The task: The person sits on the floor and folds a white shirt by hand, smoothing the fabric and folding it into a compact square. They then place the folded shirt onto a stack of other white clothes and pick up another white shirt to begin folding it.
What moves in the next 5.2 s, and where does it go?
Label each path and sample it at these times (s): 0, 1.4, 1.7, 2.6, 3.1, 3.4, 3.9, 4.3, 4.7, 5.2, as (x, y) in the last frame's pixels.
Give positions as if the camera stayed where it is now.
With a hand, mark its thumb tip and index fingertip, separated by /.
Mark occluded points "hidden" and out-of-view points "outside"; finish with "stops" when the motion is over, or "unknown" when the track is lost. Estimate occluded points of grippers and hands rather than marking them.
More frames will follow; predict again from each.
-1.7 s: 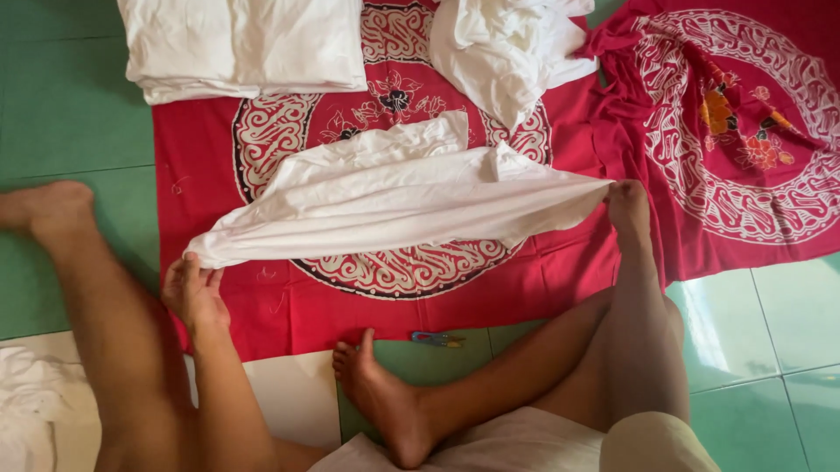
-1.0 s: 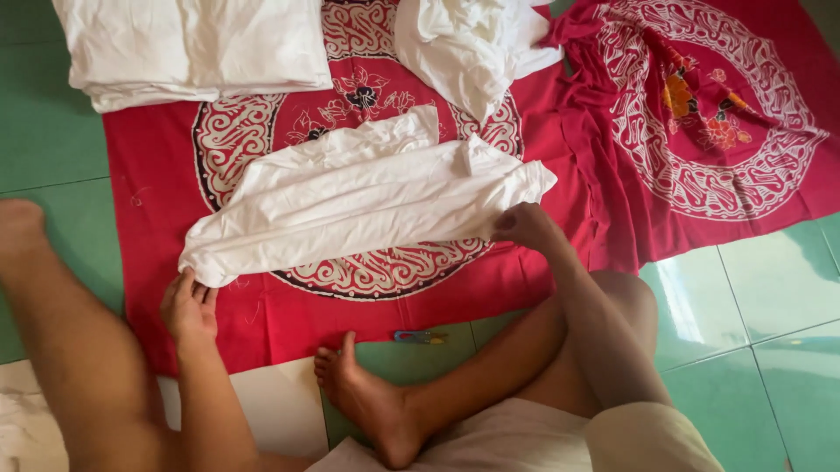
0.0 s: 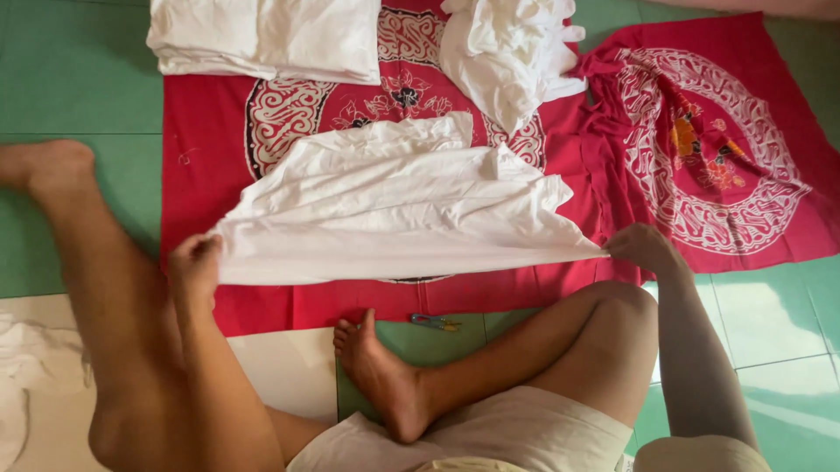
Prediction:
white shirt: (400, 210) (420, 223) (418, 208) (413, 200) (416, 189) (409, 191) (413, 198) (412, 197) (420, 194) (427, 196)
left hand: (219, 238)/(218, 237) (291, 125)/(288, 122) (281, 113)/(263, 109) (243, 143)/(218, 132) (243, 259)/(237, 269) (234, 265)/(220, 272) (248, 272)/(233, 281) (242, 283)/(226, 288) (260, 286)/(221, 296) (242, 272)/(213, 281)
right hand: (606, 248)/(600, 246) (563, 152)/(567, 153) (604, 133)/(622, 113) (578, 163)/(581, 168) (559, 242)/(564, 244) (574, 250)/(573, 246) (584, 262)/(590, 249) (578, 277)/(592, 267) (582, 275)/(588, 271) (585, 266)/(586, 266)

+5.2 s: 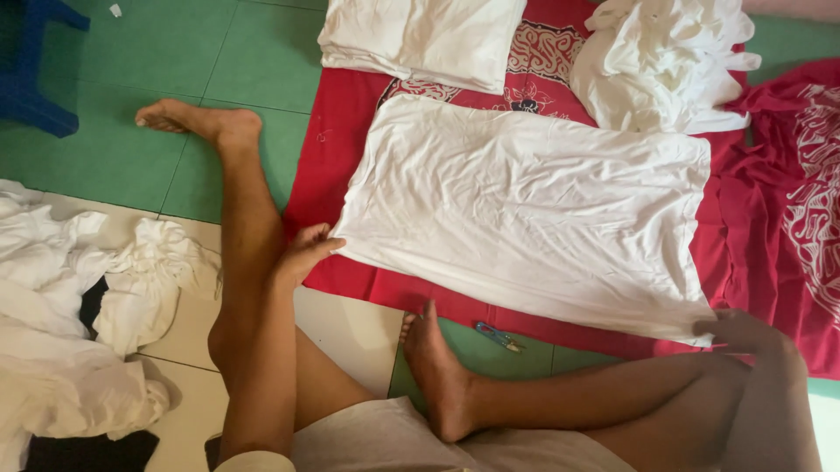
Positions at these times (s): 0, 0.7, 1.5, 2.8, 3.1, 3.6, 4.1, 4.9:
white shirt: (525, 214) (500, 217) (521, 234) (525, 221) (525, 221) (505, 218) (498, 215) (516, 214)
left hand: (343, 244)/(320, 246) (344, 260)/(328, 257) (411, 103)/(413, 87) (334, 207)/(338, 213) (339, 237)/(347, 239) (345, 238)/(343, 237) (338, 238)/(334, 230) (330, 232)/(327, 232)
right hand: (692, 330)/(694, 330) (687, 318)/(699, 311) (683, 153)/(682, 132) (707, 276)/(718, 291) (689, 307)/(708, 304) (691, 314)/(704, 315) (702, 317)/(714, 319) (733, 311)/(740, 315)

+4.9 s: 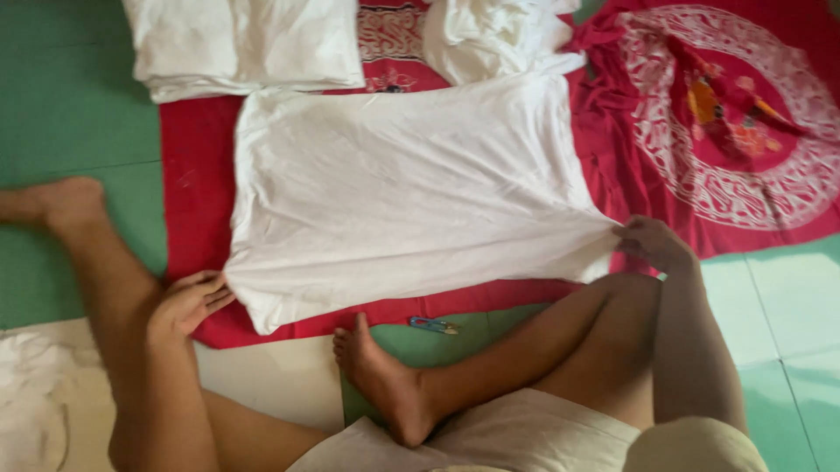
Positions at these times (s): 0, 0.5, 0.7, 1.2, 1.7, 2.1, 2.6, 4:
left hand: (224, 277)/(220, 278) (244, 282)/(242, 283) (229, 270)/(225, 280) (209, 278)/(210, 289) (237, 286)/(241, 287) (236, 280)/(236, 278) (227, 282)/(228, 285) (209, 151)/(211, 153)
right hand: (615, 230)/(622, 231) (586, 262)/(591, 268) (606, 229)/(602, 241) (612, 241)/(620, 239) (598, 236)/(614, 255) (587, 236)/(596, 237) (597, 224)/(609, 226) (570, 120)/(576, 121)

